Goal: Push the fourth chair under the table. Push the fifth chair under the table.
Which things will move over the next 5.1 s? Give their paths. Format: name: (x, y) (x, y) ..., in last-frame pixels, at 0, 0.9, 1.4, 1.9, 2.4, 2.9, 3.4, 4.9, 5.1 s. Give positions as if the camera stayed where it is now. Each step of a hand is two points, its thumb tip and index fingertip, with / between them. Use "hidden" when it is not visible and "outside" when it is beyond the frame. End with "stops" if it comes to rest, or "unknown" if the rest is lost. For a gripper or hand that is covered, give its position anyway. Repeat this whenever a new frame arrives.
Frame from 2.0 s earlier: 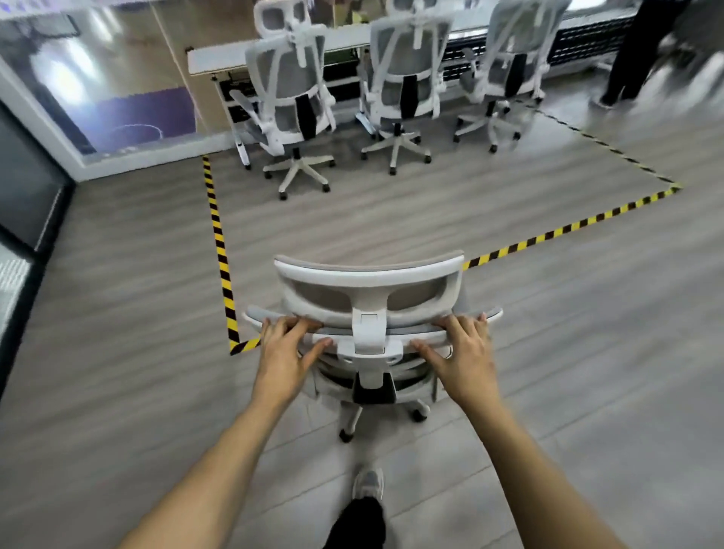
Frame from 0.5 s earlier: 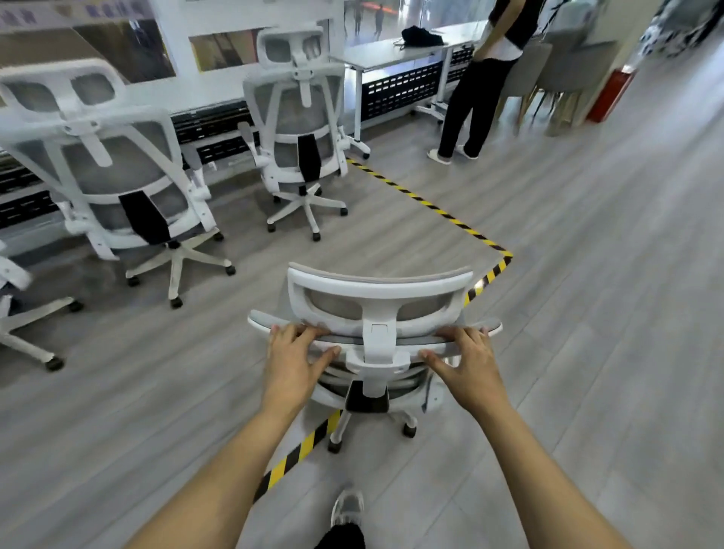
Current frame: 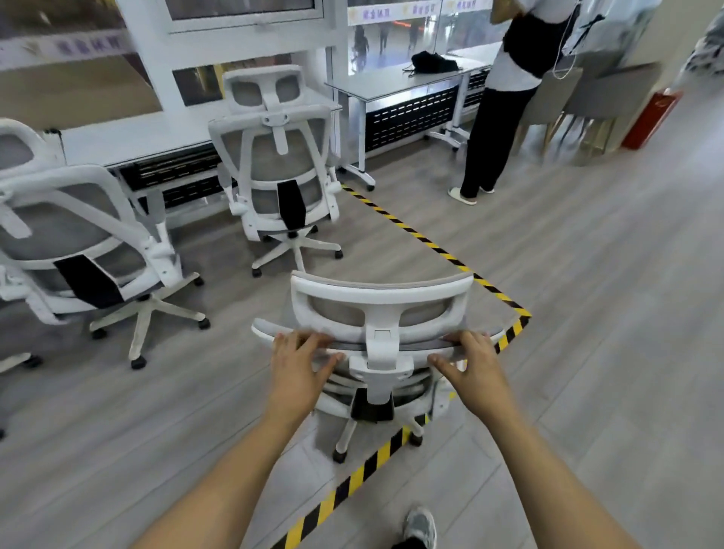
white mesh office chair: (379, 362) (396, 276) (387, 261) stops
left hand: (339, 351)/(329, 343) (392, 215)/(387, 207) (405, 230)/(398, 220) (376, 347)/(356, 340) unknown
right hand: (432, 354)/(444, 342) (454, 209)/(460, 205) (453, 208)/(451, 202) (392, 309)/(372, 296) outside unknown

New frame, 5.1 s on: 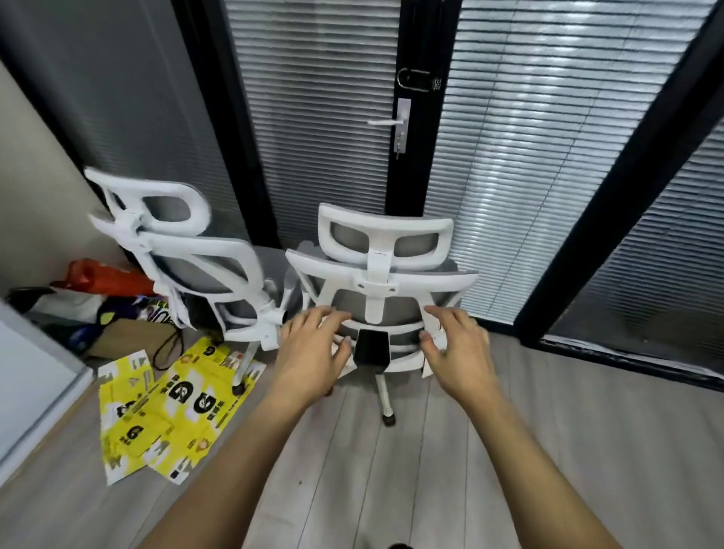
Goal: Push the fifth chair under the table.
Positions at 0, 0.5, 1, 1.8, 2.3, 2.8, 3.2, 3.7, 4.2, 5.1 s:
white mesh office chair: (379, 297) (381, 312) (388, 342) outside outside hidden hidden hidden hidden hidden
left hand: (346, 337)/(347, 315) (350, 272)/(346, 265) (343, 308)/(345, 297) outside outside unknown
right hand: (425, 329)/(429, 306) (411, 282)/(426, 276) (402, 333)/(426, 334) outside unknown

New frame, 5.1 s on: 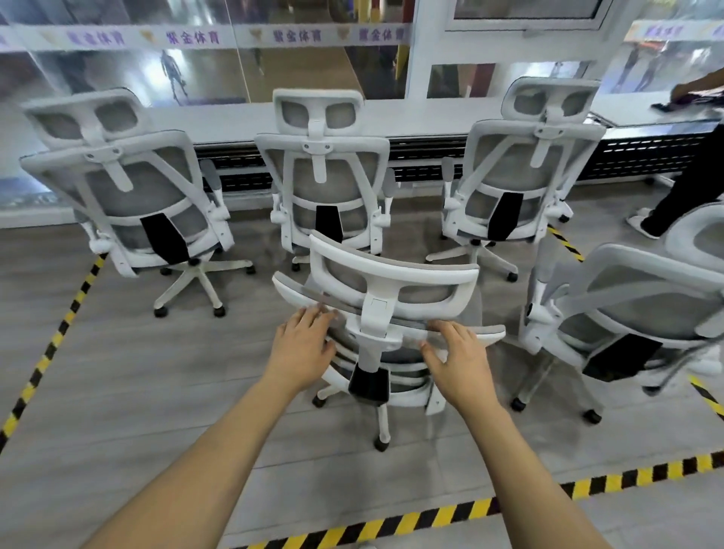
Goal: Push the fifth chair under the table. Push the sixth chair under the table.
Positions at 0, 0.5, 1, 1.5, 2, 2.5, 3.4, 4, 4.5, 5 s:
white mesh office chair: (379, 337) (330, 385) stops
left hand: (331, 342)/(334, 311) (170, 415)/(165, 391) outside unknown
right hand: (422, 341)/(429, 326) (230, 386)/(228, 361) outside unknown

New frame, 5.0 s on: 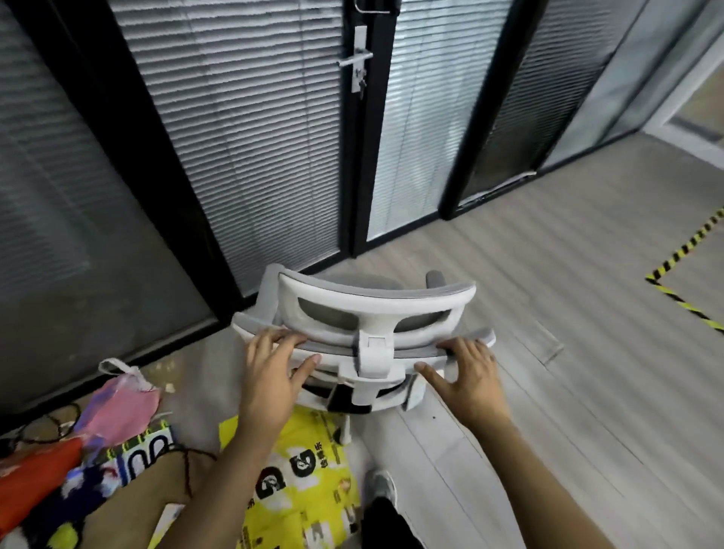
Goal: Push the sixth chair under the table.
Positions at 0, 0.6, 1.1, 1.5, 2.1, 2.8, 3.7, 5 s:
white mesh office chair: (368, 351) (485, 356) (607, 346) outside outside outside outside outside
left hand: (316, 356)/(306, 342) (478, 322)/(469, 309) (661, 304)/(637, 290) outside outside outside outside outside
right hand: (419, 366)/(440, 353) (575, 378)/(595, 379) outside outside outside outside outside outside

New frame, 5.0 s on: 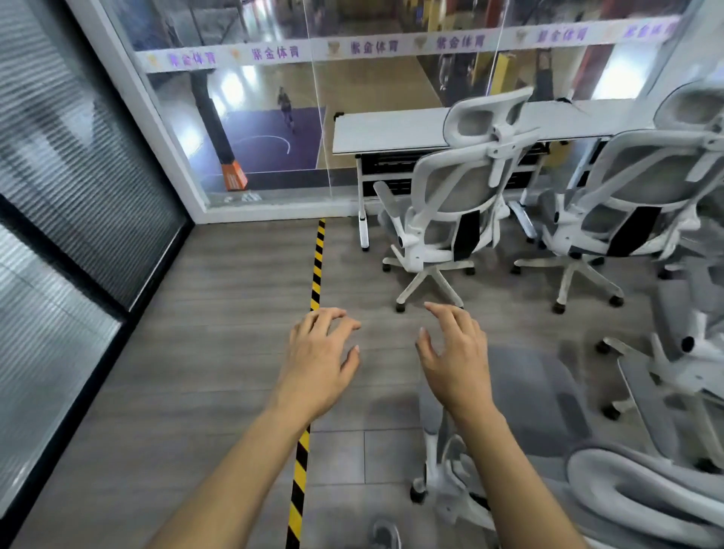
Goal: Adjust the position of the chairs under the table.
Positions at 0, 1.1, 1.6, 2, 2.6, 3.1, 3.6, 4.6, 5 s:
white mesh office chair: (458, 204) (458, 204) (467, 203) (468, 211) (454, 209) (446, 208) (442, 204) (459, 200) (444, 202)
left hand: (354, 346)/(354, 327) (385, 149)/(388, 143) (444, 139)/(444, 135) (446, 149)/(442, 153) (435, 141)/(428, 142) (427, 138)/(423, 139) (426, 135)/(422, 135) (447, 133)/(442, 134) (488, 129)/(485, 128)
right hand: (424, 334)/(427, 308) (438, 156)/(443, 143) (505, 129)/(508, 120) (514, 130)/(514, 137) (494, 141)/(501, 136) (488, 135)/(495, 133) (486, 135)/(493, 133) (507, 128)/(514, 127) (536, 124)/(543, 121)

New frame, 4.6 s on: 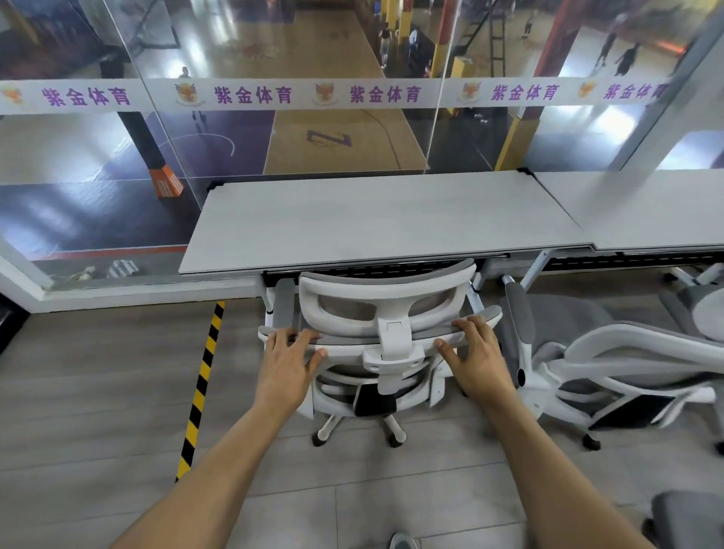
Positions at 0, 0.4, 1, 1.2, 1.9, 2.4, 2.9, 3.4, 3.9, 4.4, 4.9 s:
white mesh office chair: (382, 349) (359, 353) stops
white mesh office chair: (622, 368) (622, 368) (622, 368) (622, 368) outside outside outside outside outside outside outside
left hand: (321, 349)/(316, 340) (395, 380)/(392, 364) (629, 373)/(626, 356) (670, 355)/(667, 340) outside/(696, 343) outside/(715, 343) outside/(698, 338) outside/(695, 335) outside/(691, 336) outside/(705, 339) outside
right hand: (438, 341)/(453, 326) (495, 358)/(507, 337) (723, 389)/outside outside outside outside outside outside outside outside outside

